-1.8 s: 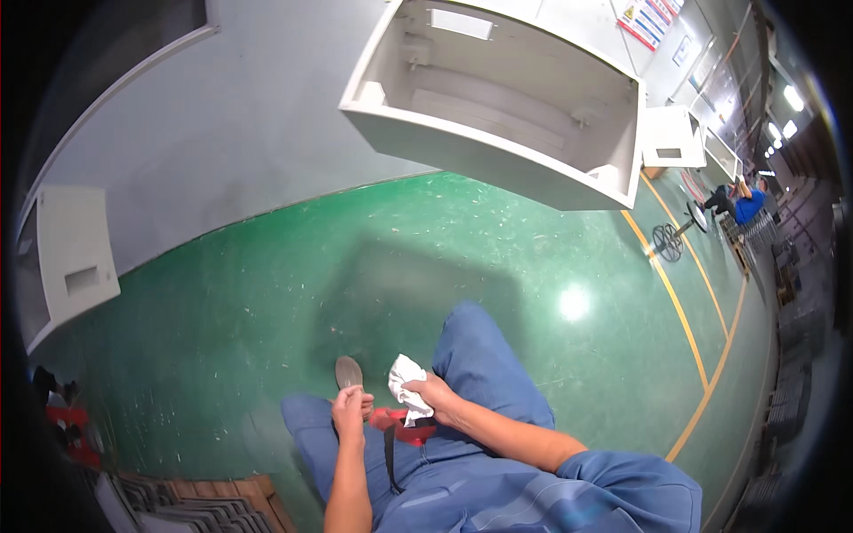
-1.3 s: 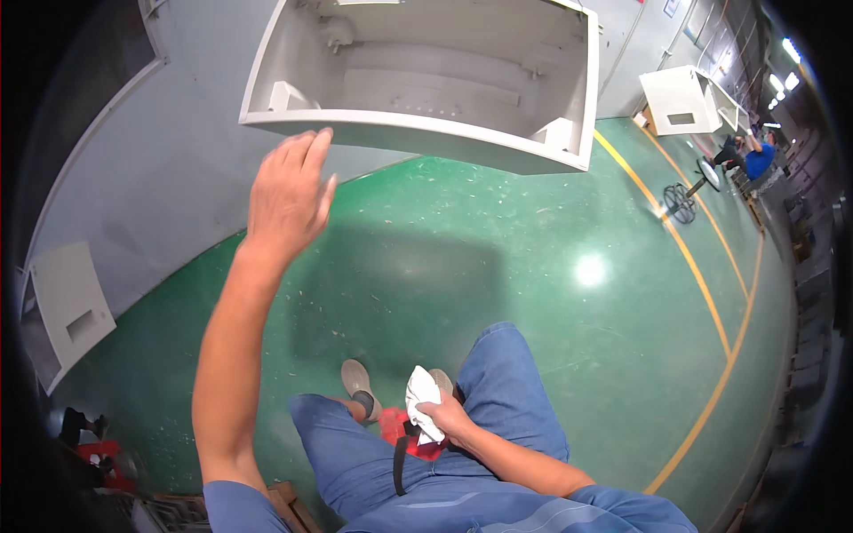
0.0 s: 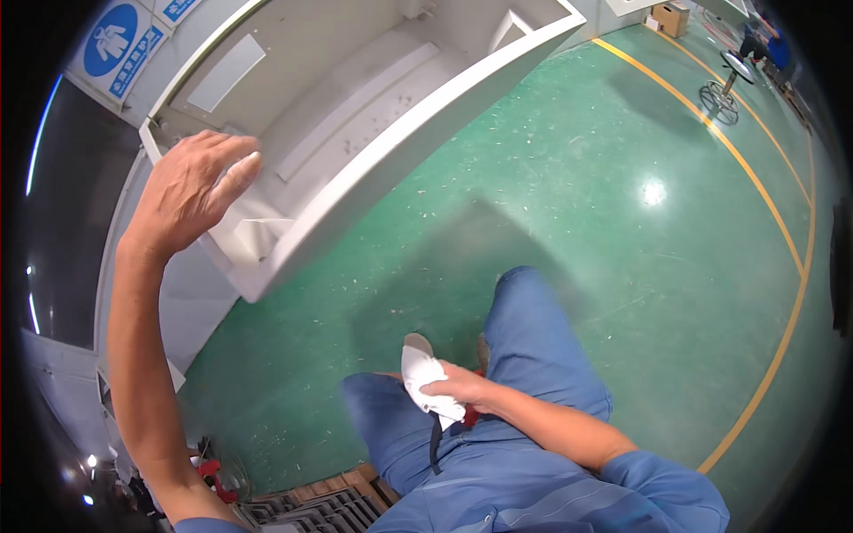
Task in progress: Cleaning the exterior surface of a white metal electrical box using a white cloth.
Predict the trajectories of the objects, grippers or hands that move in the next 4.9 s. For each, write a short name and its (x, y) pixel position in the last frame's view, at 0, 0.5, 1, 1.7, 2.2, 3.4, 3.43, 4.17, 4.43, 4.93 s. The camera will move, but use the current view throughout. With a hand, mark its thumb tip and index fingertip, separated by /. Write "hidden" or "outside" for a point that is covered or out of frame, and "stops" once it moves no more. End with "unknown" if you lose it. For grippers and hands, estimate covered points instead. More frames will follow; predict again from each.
white cloth: (428, 384) (475, 326) (437, 358) (362, 284) (347, 186) (334, 330) (344, 343) (354, 332) (308, 294) (335, 393)
white metal electrical box: (340, 113) (299, 124) (277, 165) (282, 223) (278, 219) (252, 260) (252, 262) (260, 267) (262, 263) (245, 272)
left hand: (257, 158)/(246, 155) (254, 211)/(220, 221) (279, 138)/(254, 159) (269, 191)/(219, 187) (299, 159)/(261, 165) (232, 225)/(212, 224) (228, 222)/(209, 223) (214, 232)/(201, 228) (211, 238)/(201, 225) (188, 269)/(177, 257)
right hand: (424, 388)/(415, 378) (499, 314)/(463, 313) (445, 356)/(422, 344) (377, 299)/(368, 291) (344, 238)/(338, 194) (346, 340)/(347, 326) (352, 343)/(353, 328) (374, 341)/(363, 324) (326, 319)/(322, 292) (336, 389)/(332, 372)

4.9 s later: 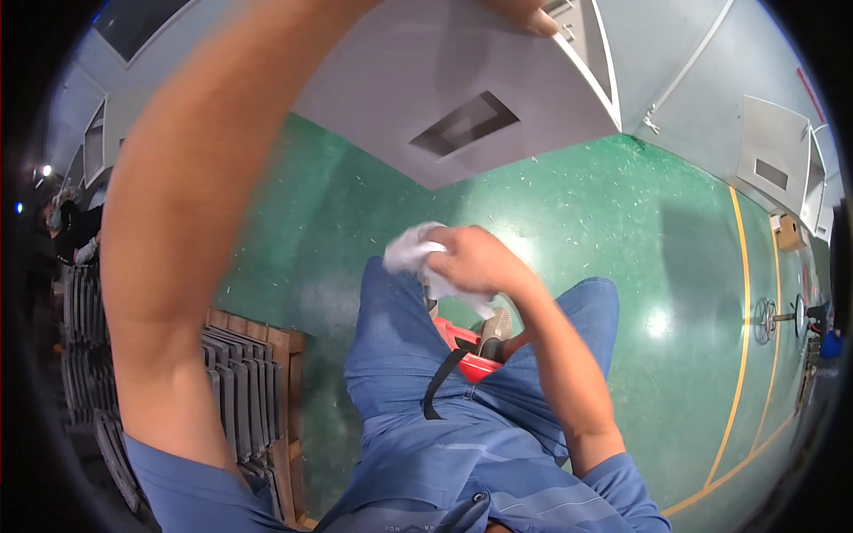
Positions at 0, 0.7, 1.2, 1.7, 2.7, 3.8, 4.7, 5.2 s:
white cloth: (418, 255) (497, 282) (511, 274) (526, 301) (390, 99) (364, 99) (374, 51) (383, 109)
white metal electrical box: (460, 80) (371, 72) (321, 39) (322, 33) (386, 46) (324, 30) (305, 21) (282, 35)
left hand: (537, 24)/(496, 1) outside (417, 32)/(396, 30) (470, 237)/(463, 232) (347, 22)/(349, 32) (315, 59)/(303, 63) (245, 41)/(288, 51) (210, 54)/(257, 60)
right hand: (431, 251)/(427, 233) (493, 290)/(497, 278) (518, 286)/(508, 258) (518, 293)/(520, 281) (388, 124)/(400, 102) (385, 115)/(372, 107) (379, 32)/(379, 45) (377, 116)/(376, 107)

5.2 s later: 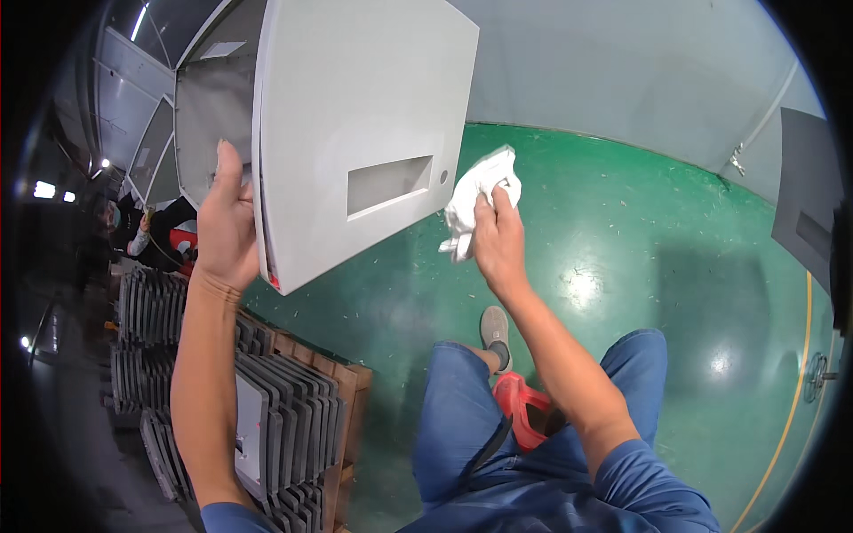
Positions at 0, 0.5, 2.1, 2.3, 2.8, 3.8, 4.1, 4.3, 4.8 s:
white cloth: (480, 195) (334, 124) (609, 389) (602, 395) (595, 384) (612, 401) (608, 391) (611, 393) (633, 359)
white metal electrical box: (327, 133) (290, 114) (270, 218) stops
left hand: (228, 146)/(301, 144) (232, 137)/(309, 140) (574, 408)/(577, 365) (583, 412)/(587, 354) (592, 390)/(583, 343) (617, 369)/(606, 357) (619, 353)/(600, 351) (615, 345)/(607, 349) (689, 341)/(708, 312)
right hand: (473, 206)/(471, 189) (355, 180)/(347, 172) (626, 384)/(615, 373) (614, 400)/(610, 378) (606, 399)/(597, 370) (633, 400)/(610, 377) (601, 419)/(599, 381) (609, 424)/(600, 384) (626, 363)/(624, 348)

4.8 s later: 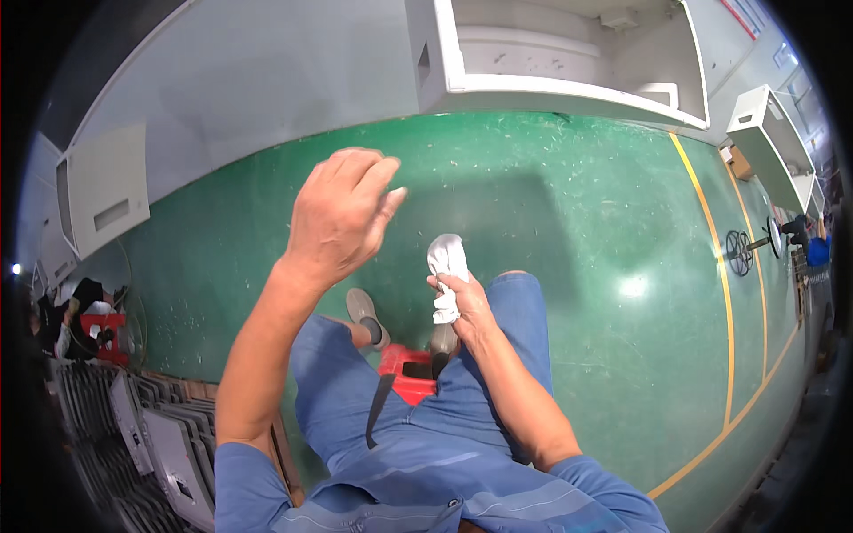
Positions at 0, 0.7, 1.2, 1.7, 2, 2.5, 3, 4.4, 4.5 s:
white cloth: (448, 272) (433, 275) (437, 276) (602, 171) (516, 193) (550, 127) (570, 168) (350, 206) (372, 207)
white metal electrical box: (553, 56) (594, 55) (595, 107) (529, 87) (504, 76) (487, 87) (511, 108) (419, 124) (407, 122)
left hand: (404, 198)/(400, 163) (550, 141)/(529, 131) (623, 82)/(600, 48) (570, 43)/(528, 25) (539, 56)/(508, 14) (540, 52)/(511, 15) (573, 64)/(528, 25) (503, 60)/(447, 26) (509, 58)/(451, 27)
right hand: (438, 276)/(437, 266) (436, 263)/(422, 261) (454, 260)/(425, 262) (576, 210)/(609, 180) (510, 214)/(515, 201) (539, 134)/(563, 125) (545, 192)/(572, 180) (398, 242)/(383, 219) (417, 234)/(406, 214)

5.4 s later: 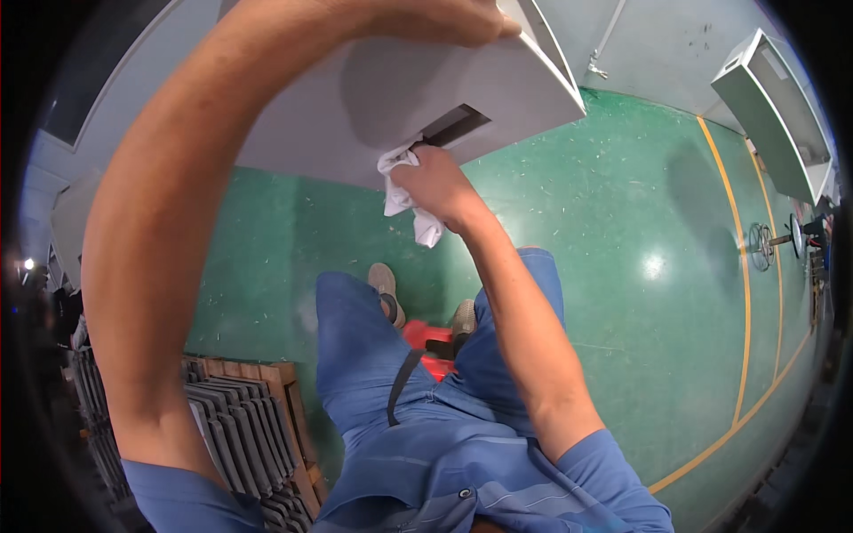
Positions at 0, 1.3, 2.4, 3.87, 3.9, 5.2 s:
white cloth: (404, 189) (402, 190) (420, 277) (448, 318) (447, 321) (289, 73)
white metal electrical box: (407, 93) (327, 109) (188, 92) (133, 130) (134, 131) (149, 97)
left hand: (492, 20)/outside (343, 29)/(280, 18) (344, 311)/(337, 309) (284, 80)/(266, 87) (286, 84)/(268, 94) (195, 213)/(196, 223)
right hand: (398, 172)/(402, 168) (387, 218)/(382, 194) (435, 283)/(434, 263) (448, 316)/(443, 305) (448, 315)/(442, 305) (291, 75)/(291, 79)

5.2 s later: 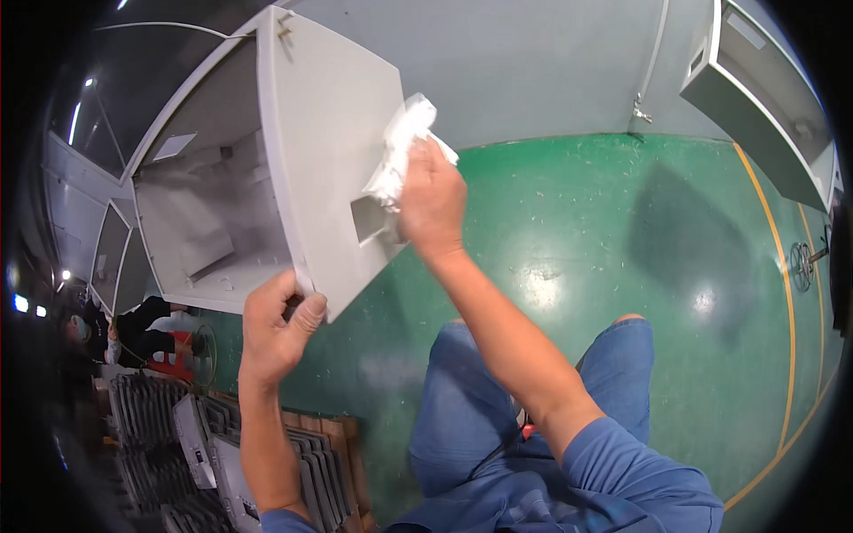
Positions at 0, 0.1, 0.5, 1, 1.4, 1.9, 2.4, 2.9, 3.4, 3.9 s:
white cloth: (407, 147) (329, 118) (416, 219) (324, 72) (392, 218) (411, 262) (248, 219) (452, 241) (589, 285) (596, 305)
white metal electrical box: (273, 167) (294, 142) (285, 137) (270, 143) (270, 157) (256, 167) (245, 164) (242, 178) (235, 205) (235, 205)
left hand: (329, 299)/(320, 303) (337, 283)/(327, 291) (342, 269)/(325, 281) (319, 244)/(306, 261) (308, 247)/(300, 259) (269, 222)/(280, 236) (253, 235)/(268, 229) (199, 241)/(208, 247) (473, 292)/(471, 281) (538, 317)/(544, 324)
right hand: (414, 151)/(405, 152) (345, 133)/(355, 111) (416, 195)/(420, 203) (333, 98)/(334, 104) (388, 206)/(391, 215) (419, 233)/(415, 249) (280, 261)/(265, 222) (459, 218)/(445, 218) (615, 271)/(579, 255) (614, 292)/(593, 280)

